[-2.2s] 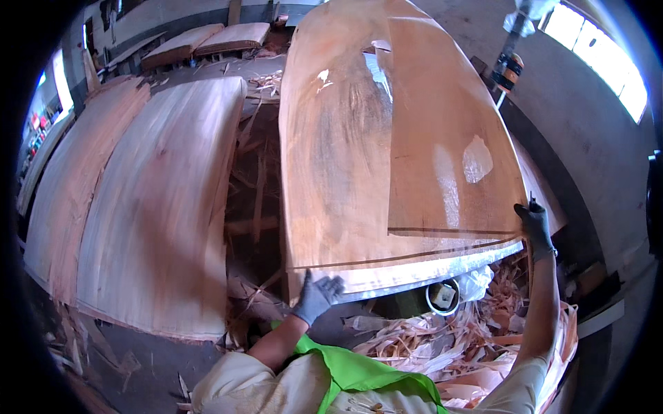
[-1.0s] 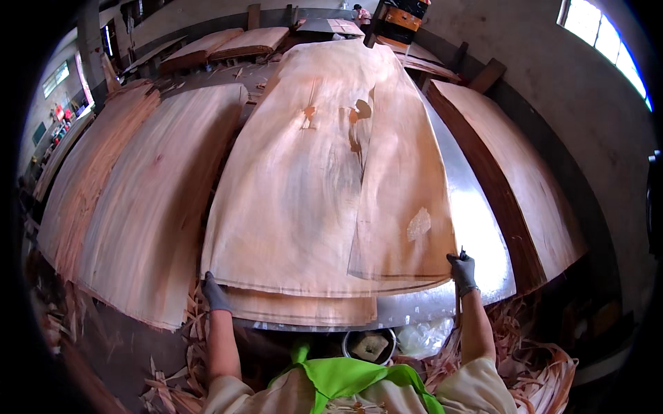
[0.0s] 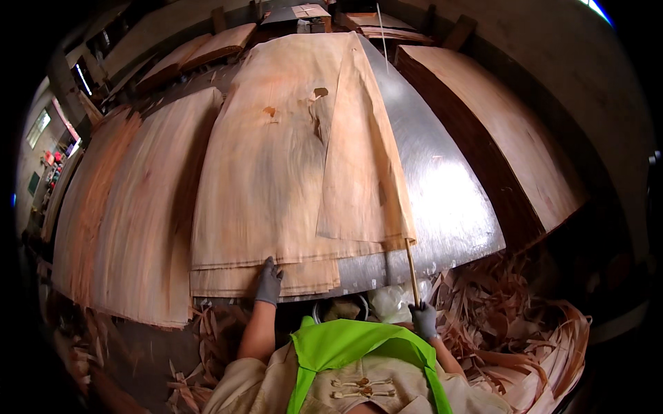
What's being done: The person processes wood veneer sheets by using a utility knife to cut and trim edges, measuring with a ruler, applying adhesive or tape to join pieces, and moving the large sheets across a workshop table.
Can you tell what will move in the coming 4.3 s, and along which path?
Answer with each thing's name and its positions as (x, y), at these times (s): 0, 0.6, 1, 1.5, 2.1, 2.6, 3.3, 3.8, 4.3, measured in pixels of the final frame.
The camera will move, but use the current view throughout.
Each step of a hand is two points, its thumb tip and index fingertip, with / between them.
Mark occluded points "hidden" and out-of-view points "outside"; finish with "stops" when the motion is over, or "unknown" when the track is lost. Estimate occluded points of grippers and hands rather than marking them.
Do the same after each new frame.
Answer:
large thin veneer sheet with holes: (300, 150) (321, 155) (332, 152) (327, 167) (343, 181) (361, 187) (392, 153) stops
long bamboo stick: (408, 254) (456, 248) (435, 156) (422, 156) (438, 175) (484, 209) (565, 264) (558, 209) (552, 156)
small dark utility knife: hidden hidden hidden hidden hidden hidden (508, 349) (543, 294) (562, 222)
left hand: (269, 263)/(270, 256) (263, 258)/(263, 256) (224, 245)/(230, 243) (237, 283)/(237, 280) (231, 286)/(233, 282) (239, 275)/(229, 277) (443, 225)/(435, 212) (443, 244)/(440, 227) (454, 246)/(448, 230)
right hand: (409, 304)/(413, 310) (460, 291)/(464, 291) (474, 300)/(477, 304) (473, 301)/(477, 305) (475, 322)/(480, 323) (482, 332)/(487, 334) (509, 347)/(510, 352) (541, 290)/(545, 295) (558, 222)/(558, 225)

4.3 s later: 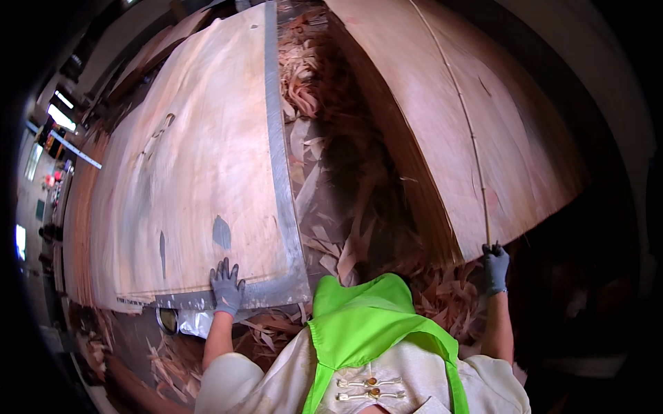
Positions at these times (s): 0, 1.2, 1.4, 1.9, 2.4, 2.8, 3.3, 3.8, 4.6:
long bamboo stick: (468, 124) (456, 69) (456, 69) (480, 89) (464, 148) stops
small dark utility knife: (495, 247) (422, 140) (439, 175) (486, 217) (502, 210) (467, 200) (478, 210) (463, 231) (495, 244)
small leaf-shaped veneer patch: hidden hidden hidden hidden hidden (474, 203) (479, 200) (464, 220) (458, 217)
left hand: (243, 282)/(233, 264) (260, 138)/(251, 131) (272, 104)/(270, 100) (333, 92)/(335, 88) (366, 93)/(371, 89) (367, 96)/(374, 93) (413, 125)/(416, 125) (490, 217)/(484, 221) (484, 229)/(483, 228)
right hand: (486, 246)/(486, 252) (426, 145)/(426, 144) (438, 179)/(440, 177) (487, 220)/(490, 220) (496, 209)/(503, 210) (466, 204)/(468, 207) (475, 213)/(481, 214) (447, 232)/(462, 226) (494, 235)/(489, 243)

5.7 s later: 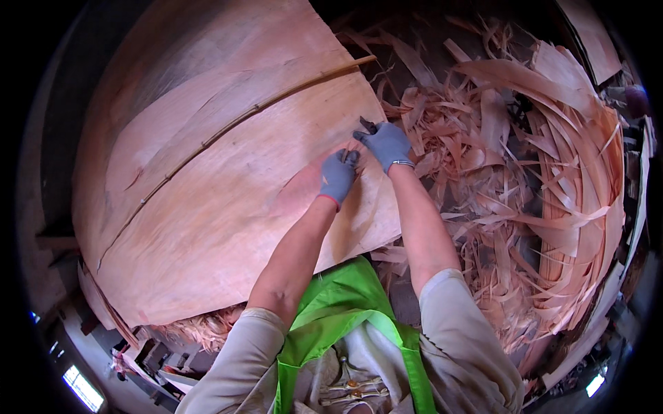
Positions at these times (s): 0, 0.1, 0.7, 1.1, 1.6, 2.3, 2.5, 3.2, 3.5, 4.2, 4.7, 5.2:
small dark utility knife: (367, 125) (368, 125) (377, 147) (378, 145) (379, 158) (374, 156) (398, 163) (334, 185) (281, 314) (238, 327) (217, 333) (179, 327)
small leaf-shaped veneer patch: (347, 212) (346, 211) (348, 208) (341, 208) (341, 212) (337, 216) (329, 242) (274, 324) (278, 344) hidden hidden hidden
left hand: (354, 155)/(350, 156) (348, 154)/(349, 157) (362, 167)/(352, 166) (341, 170)/(336, 176) (351, 186)/(344, 185) (340, 178)/(341, 185) (323, 205)/(328, 210) (257, 318)/(258, 319) (262, 351)/(259, 350) (257, 392)/(254, 399) (270, 393)/(268, 400) (254, 403)/(255, 407)
right hand: (356, 135)/(372, 135) (357, 135)/(372, 134) (372, 158)/(380, 153) (369, 158)/(379, 151) (370, 170)/(378, 165) (365, 166)/(377, 161) (385, 170)/(389, 171) (343, 189)/(340, 184) (285, 315)/(283, 309) (263, 323)/(258, 315) (217, 335)/(214, 329) (178, 328)/(177, 324)

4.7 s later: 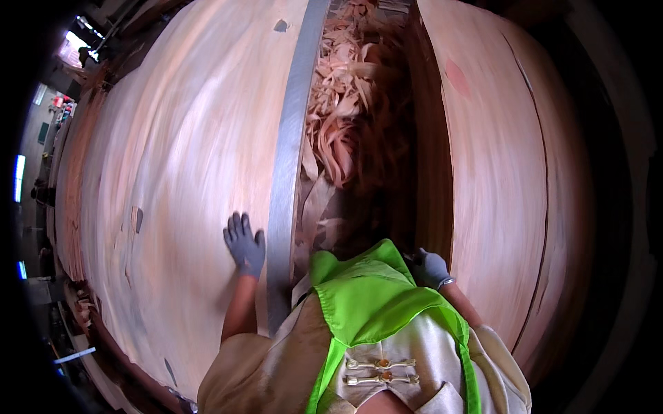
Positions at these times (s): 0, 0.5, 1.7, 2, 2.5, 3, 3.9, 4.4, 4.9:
small dark utility knife: (411, 258) (422, 142) hidden hidden hidden outside outside outside hidden
long ragged veneer strip: hidden hidden (364, 84) (359, 88) (367, 22) outside outside outside outside
left hand: (260, 232)/(244, 215) (245, 183)/(233, 173) (300, 18)/(294, 11) (300, 18)/(294, 12) (304, 21)/(296, 13) outside outside outside unknown
right hand: (411, 260)/(416, 256) (425, 145)/(426, 142) (382, 87)/(381, 88) (380, 96)/(379, 98) (388, 26)/(378, 25) outside unknown

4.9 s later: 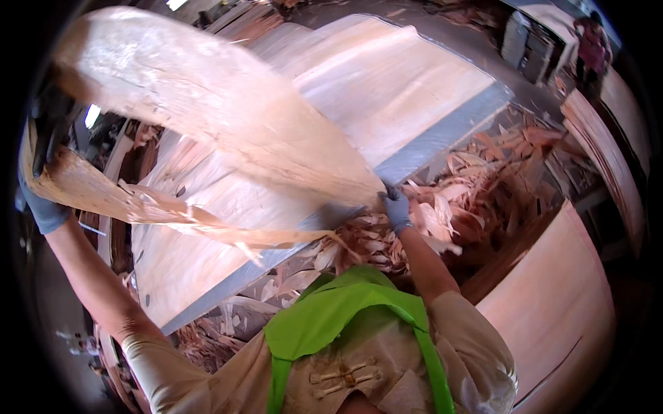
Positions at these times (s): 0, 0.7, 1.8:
long ragged veneer strip: (218, 103) (236, 74) (312, 193)
right hand: (378, 195)/(383, 186) (476, 1)/outside (403, 151)/(397, 144)

